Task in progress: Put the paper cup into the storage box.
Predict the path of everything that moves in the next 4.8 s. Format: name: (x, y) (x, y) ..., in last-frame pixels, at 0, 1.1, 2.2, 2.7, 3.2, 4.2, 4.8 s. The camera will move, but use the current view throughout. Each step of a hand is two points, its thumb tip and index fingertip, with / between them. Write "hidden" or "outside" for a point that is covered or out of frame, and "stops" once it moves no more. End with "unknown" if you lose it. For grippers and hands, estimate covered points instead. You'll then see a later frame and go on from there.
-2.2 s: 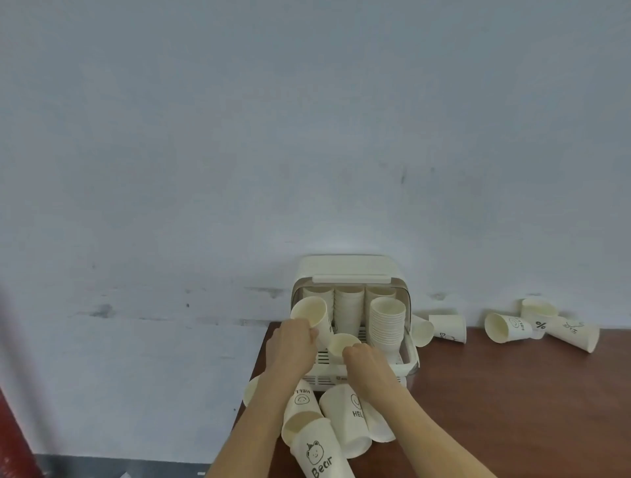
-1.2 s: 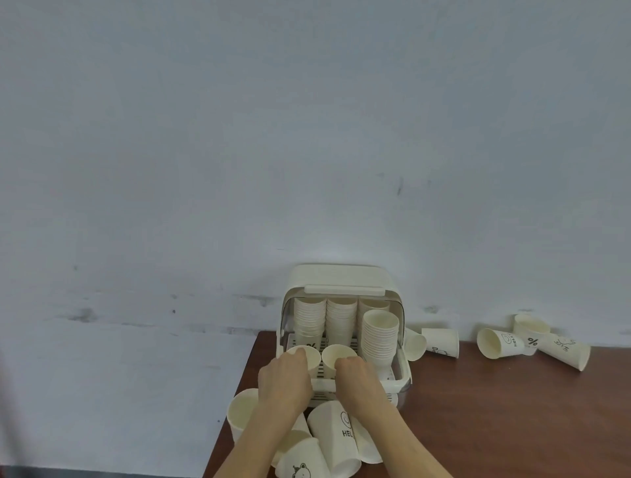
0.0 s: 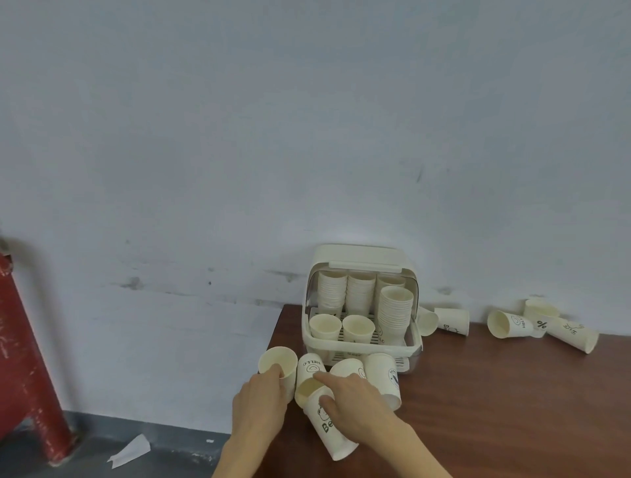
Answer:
plain white paper cup: (279, 369) (262, 378) (283, 372) (287, 371) (292, 326) (325, 320) (329, 307)
paper cup with Bear print: (329, 425) (353, 341) (353, 323) stops
paper cup with HELLO smiley: (311, 376) (311, 376) (311, 376) (321, 379) (316, 374) (352, 320) (358, 291)
left hand: (274, 376)/(279, 376) (259, 374)/(265, 374) (282, 375)/(287, 378) (283, 377)/(289, 379) (288, 330)/(289, 339) (320, 325)/(324, 329) (337, 320)/(339, 327)
right hand: (321, 390)/(312, 369) (361, 338)/(360, 342) (363, 332)/(358, 323) (306, 401)/(314, 401) (316, 391)/(316, 401) (344, 342)/(343, 346) (366, 302)/(361, 301)

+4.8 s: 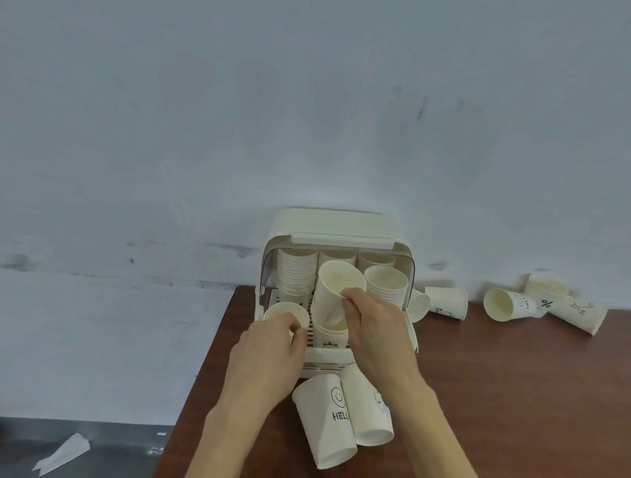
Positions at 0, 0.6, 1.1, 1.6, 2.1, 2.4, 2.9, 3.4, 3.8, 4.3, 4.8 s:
paper cup with HELLO smiley: (335, 291) (337, 315) (333, 323) (332, 318) (332, 318) (332, 318) (332, 318) (332, 318) (332, 318) hidden hidden
paper cup with HELLO smiley: (325, 419) (325, 419) (331, 421) (332, 406) (304, 298) (284, 292) (290, 300) (289, 310) stops
paper cup with blue round logo: (368, 407) (368, 407) (368, 407) (368, 407) (372, 409) (376, 418) (362, 416) (340, 337) (349, 276) (334, 304) (330, 316)
left hand: (302, 324)/(305, 333) (319, 345)/(316, 357) (328, 369)/(322, 375) (328, 366)/(318, 377) (288, 285)/(285, 299) (281, 285)/(281, 287) (284, 292)/(285, 297) (284, 312)/(283, 322) (283, 318)/(281, 328) stops
right hand: (345, 297)/(338, 294) (351, 330)/(338, 318) (348, 331)/(333, 305) (377, 344)/(372, 351) (371, 376)/(368, 356) (372, 381)/(367, 354) (354, 378)/(358, 379) (359, 318)/(359, 332) (364, 287)/(358, 287) (343, 309)/(340, 314) (349, 327)/(337, 324)

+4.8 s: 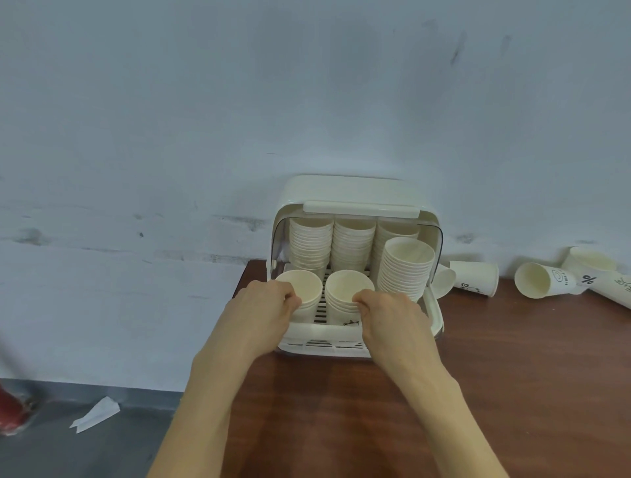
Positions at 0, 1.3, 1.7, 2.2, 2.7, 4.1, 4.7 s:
paper cup with blue round logo: (443, 280) (443, 280) (443, 280) (448, 270) (462, 281) (298, 244) (305, 276)
paper cup with black lettering: (474, 278) (474, 278) (482, 276) (510, 260) (514, 259) (415, 216) (380, 243)
left hand: (294, 292)/(294, 301) (539, 332)/(531, 321) (508, 330)/(500, 325) (458, 291)/(454, 294) (449, 281)/(456, 293) (283, 239)/(284, 250) (294, 277)/(294, 285)
right hand: (368, 303)/(354, 300) (510, 292)/(501, 292) (503, 291)/(505, 298) (539, 263)/(526, 267) (542, 262)/(528, 266) (446, 227)/(436, 231) (400, 249)/(389, 250)

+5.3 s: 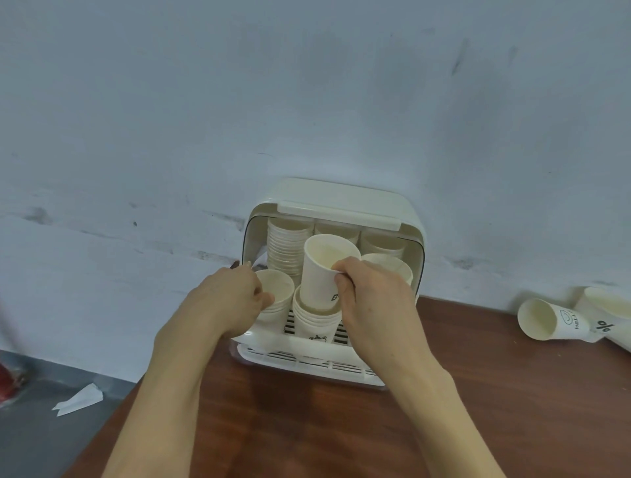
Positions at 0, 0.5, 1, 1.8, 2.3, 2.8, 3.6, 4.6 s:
paper cup with black lettering: (325, 271) (323, 285) (319, 293) stops
paper cup with HELLO smiley: (552, 321) (552, 321) (552, 321) (552, 321) (552, 321) (552, 321) (552, 321) (571, 332)
left hand: (270, 292)/(256, 309) (272, 294)/(264, 303) (276, 274)/(278, 287) outside/(465, 436) unknown
right hand: (341, 270)/(335, 278) (342, 293)/(332, 290) (339, 313)/(328, 297) outside/(556, 462) unknown

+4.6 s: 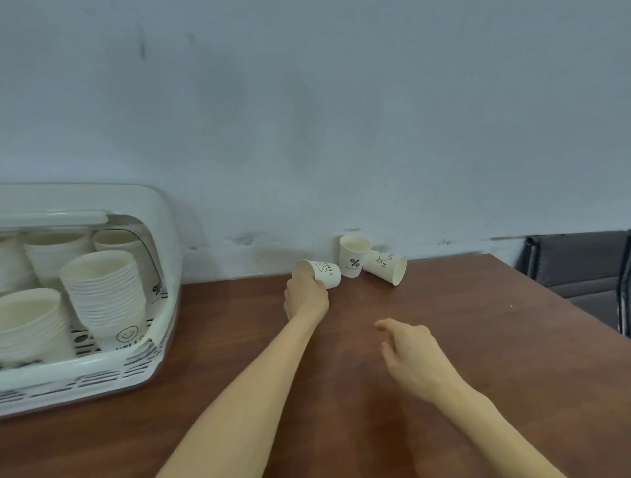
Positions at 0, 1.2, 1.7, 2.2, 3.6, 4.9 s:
paper cup with HELLO smiley: (318, 274) outside outside stops
paper cup with percent sign: (353, 255) (353, 255) (353, 255) (353, 255) (353, 255) (328, 267)
left hand: (313, 283)/(312, 275) outside outside (207, 322)/(218, 277) (337, 318)/(339, 291) (328, 268)/(325, 270)
right hand: (388, 338)/(373, 320) (252, 358)/(242, 336) (280, 363)/(272, 342) (334, 359)/(324, 338) (396, 285)/(388, 285) (396, 298)/(390, 294)

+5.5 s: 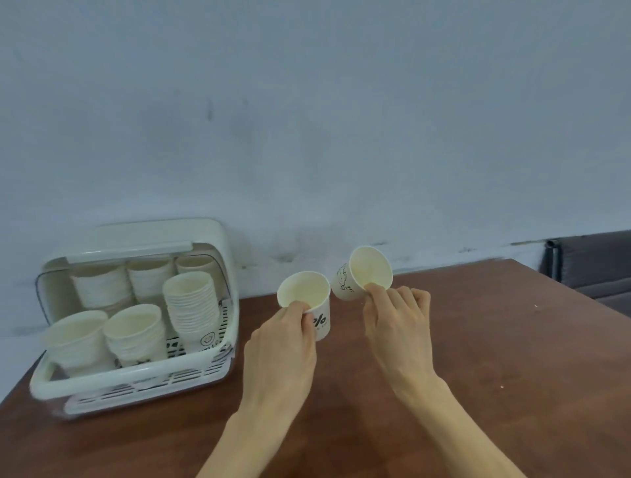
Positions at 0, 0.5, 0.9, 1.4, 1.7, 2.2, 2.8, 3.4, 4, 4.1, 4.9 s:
paper cup with percent sign: (308, 304) (208, 338) (80, 409) outside hidden outside outside outside outside outside (3, 291)
paper cup with line drawing: (361, 274) (301, 307) (230, 375) outside outside outside (76, 272) (99, 294) (104, 312) (106, 318) (116, 326)
left hand: (309, 311)/(313, 307) (201, 344)/(209, 355) (40, 450)/(71, 451) outside unknown
right hand: (377, 297)/(372, 292) (322, 331)/(322, 338) (264, 381)/(267, 385) outside outside (58, 452)/outside (86, 258)/(102, 268) (105, 283)/(118, 289) (115, 315)/(119, 318) (117, 322)/(119, 325) (131, 347)/(127, 339)

